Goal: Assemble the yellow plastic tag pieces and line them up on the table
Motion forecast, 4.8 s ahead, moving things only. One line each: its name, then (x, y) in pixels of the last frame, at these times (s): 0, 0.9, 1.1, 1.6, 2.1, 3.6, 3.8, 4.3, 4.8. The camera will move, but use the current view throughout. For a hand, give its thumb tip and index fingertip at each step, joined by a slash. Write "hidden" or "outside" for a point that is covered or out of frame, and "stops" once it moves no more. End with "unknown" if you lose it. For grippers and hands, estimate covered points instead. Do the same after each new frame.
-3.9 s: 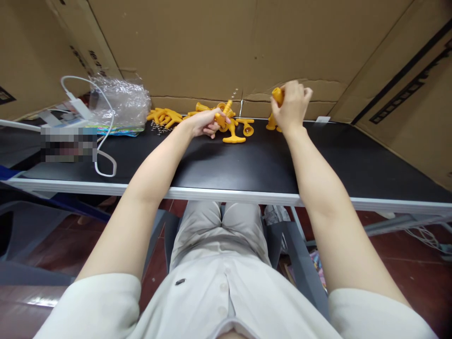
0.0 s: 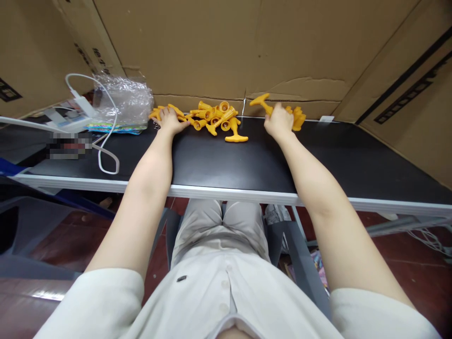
yellow T-handle with metal spiral: (260, 100) (259, 91) (251, 85) (227, 102) (227, 106) (227, 108) stops
yellow plastic sleeve: (270, 111) (269, 105) (265, 101) (242, 108) (240, 112) stops
left hand: (192, 123)/(182, 105) (197, 109)/(185, 83) (203, 102)/(194, 62) (224, 113)/(232, 81) (220, 107)/(231, 88) (221, 112)/(230, 92) (222, 112)/(231, 92) (220, 114)/(229, 93) (218, 115)/(224, 101)
right hand: (266, 114)/(271, 109) (266, 110)/(268, 104) (262, 104)/(263, 99) (240, 112)/(236, 103) (238, 116)/(236, 108) (237, 118)/(236, 110) (237, 120)/(236, 109) (237, 119)/(236, 111) (241, 118)/(239, 109)

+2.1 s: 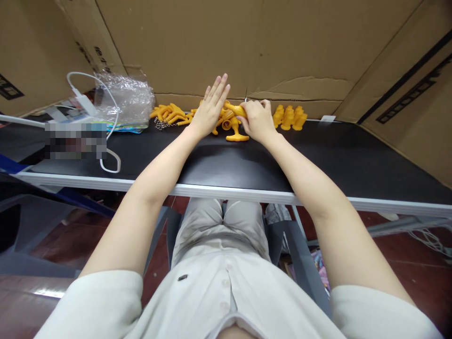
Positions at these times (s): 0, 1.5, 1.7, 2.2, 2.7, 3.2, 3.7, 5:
yellow T-handle with metal spiral: (228, 105) (228, 107) (228, 107) (227, 108) (225, 108) (193, 94) (174, 97) (172, 101)
yellow plastic sleeve: (242, 111) (242, 114) (242, 115) (242, 115) (244, 114) (279, 110) (277, 116) hidden
left hand: (221, 107)/(232, 87) (223, 112)/(231, 91) (223, 112)/(232, 91) (221, 114)/(230, 92) (219, 114)/(225, 100) (202, 100)/(197, 99) (182, 106)/(183, 103) (179, 108)/(175, 111)
right hand: (239, 115)/(237, 108) (238, 118)/(237, 109) (238, 119)/(237, 108) (238, 118)/(237, 111) (242, 117)/(240, 108) (273, 109)/(280, 109) (273, 121)/(279, 119) (265, 118)/(271, 115)

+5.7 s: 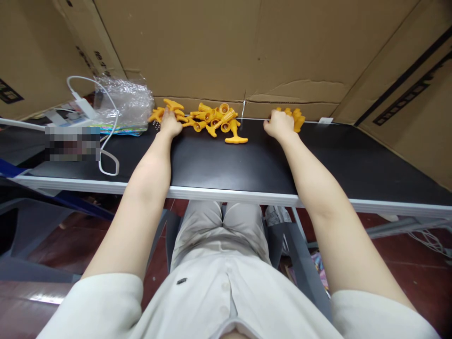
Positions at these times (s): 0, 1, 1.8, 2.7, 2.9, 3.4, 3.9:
yellow T-handle with metal spiral: (236, 139) (235, 145) (232, 115) (225, 114) stops
yellow plastic sleeve: (234, 126) (238, 133) (245, 119) (240, 116) stops
left hand: (190, 119)/(181, 111) (191, 126)/(191, 118) (208, 112)/(212, 96) (220, 122)/(226, 108) (220, 121)/(223, 108) (222, 124)/(225, 108) (219, 122)/(220, 109)
right hand: (266, 122)/(269, 119) (243, 143)/(230, 137) (244, 121)/(240, 120) (234, 115)/(233, 110) (239, 112)/(235, 109) (239, 118)/(236, 112) (239, 120)/(236, 114)

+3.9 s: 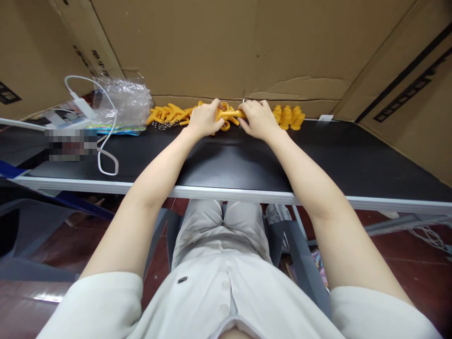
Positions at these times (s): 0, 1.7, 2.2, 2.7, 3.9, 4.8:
yellow T-handle with metal spiral: (223, 114) hidden (155, 98) (169, 109) hidden hidden
yellow plastic sleeve: (241, 114) (294, 113) hidden hidden hidden hidden
right hand: (239, 118)/(236, 112) (281, 127)/(293, 117) (256, 112)/(259, 114) (254, 121)/(254, 121) (224, 121)/(221, 113) (233, 118)/(229, 113)

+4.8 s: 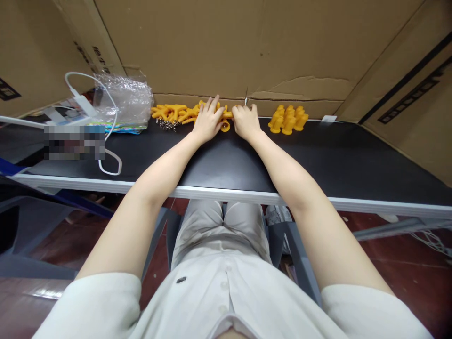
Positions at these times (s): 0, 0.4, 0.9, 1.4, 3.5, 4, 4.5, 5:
yellow T-handle with metal spiral: (220, 113) (213, 97) (216, 101) (212, 103) (176, 104) (178, 104) hidden hidden
yellow plastic sleeve: (231, 115) (229, 103) (234, 102) (243, 98) hidden hidden hidden hidden
left hand: (222, 124)/(228, 109) (213, 107)/(220, 93) (214, 112)/(217, 96) (210, 111)/(211, 97) (190, 115)/(182, 109) (185, 118)/(180, 108) (177, 114)/(170, 114) (179, 115)/(175, 113)
right hand: (236, 117)/(231, 112) (229, 105)/(225, 100) (232, 105)/(229, 96) (240, 99)/(238, 93) unknown

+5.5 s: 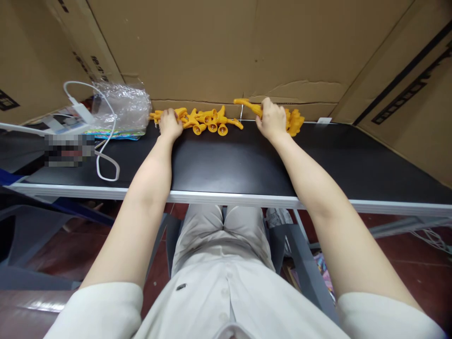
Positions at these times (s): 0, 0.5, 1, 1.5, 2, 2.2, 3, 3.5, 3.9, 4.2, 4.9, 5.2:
yellow T-handle with metal spiral: (241, 102) (242, 101) (233, 99) (212, 103) (217, 112) (217, 113) (220, 119) (225, 126) (208, 109) (177, 105) (164, 103) (167, 102)
yellow plastic sleeve: (257, 110) (259, 109) (252, 107) (235, 116) (238, 112) (238, 113) (235, 119) (246, 116) (267, 107) (263, 121) stops
left hand: (178, 122)/(178, 115) (186, 132)/(190, 121) (207, 113)/(205, 88) (215, 111)/(221, 89) (214, 119)/(219, 101) (213, 121)/(216, 105) (216, 126)/(217, 111) (224, 133)/(221, 138) (209, 117)/(210, 117) (185, 108)/(185, 102) (186, 112)/(180, 102) (187, 116)/(183, 107)
right hand: (259, 112)/(259, 103) (259, 114)/(260, 106) (252, 114)/(251, 105) (224, 117)/(229, 117) (235, 115)/(233, 112) (236, 114)/(231, 111) (231, 121)/(229, 116) (241, 110)/(232, 114) (256, 100)/(261, 107) (256, 119)/(258, 118) (264, 119)/(264, 118) (263, 118)/(264, 118)

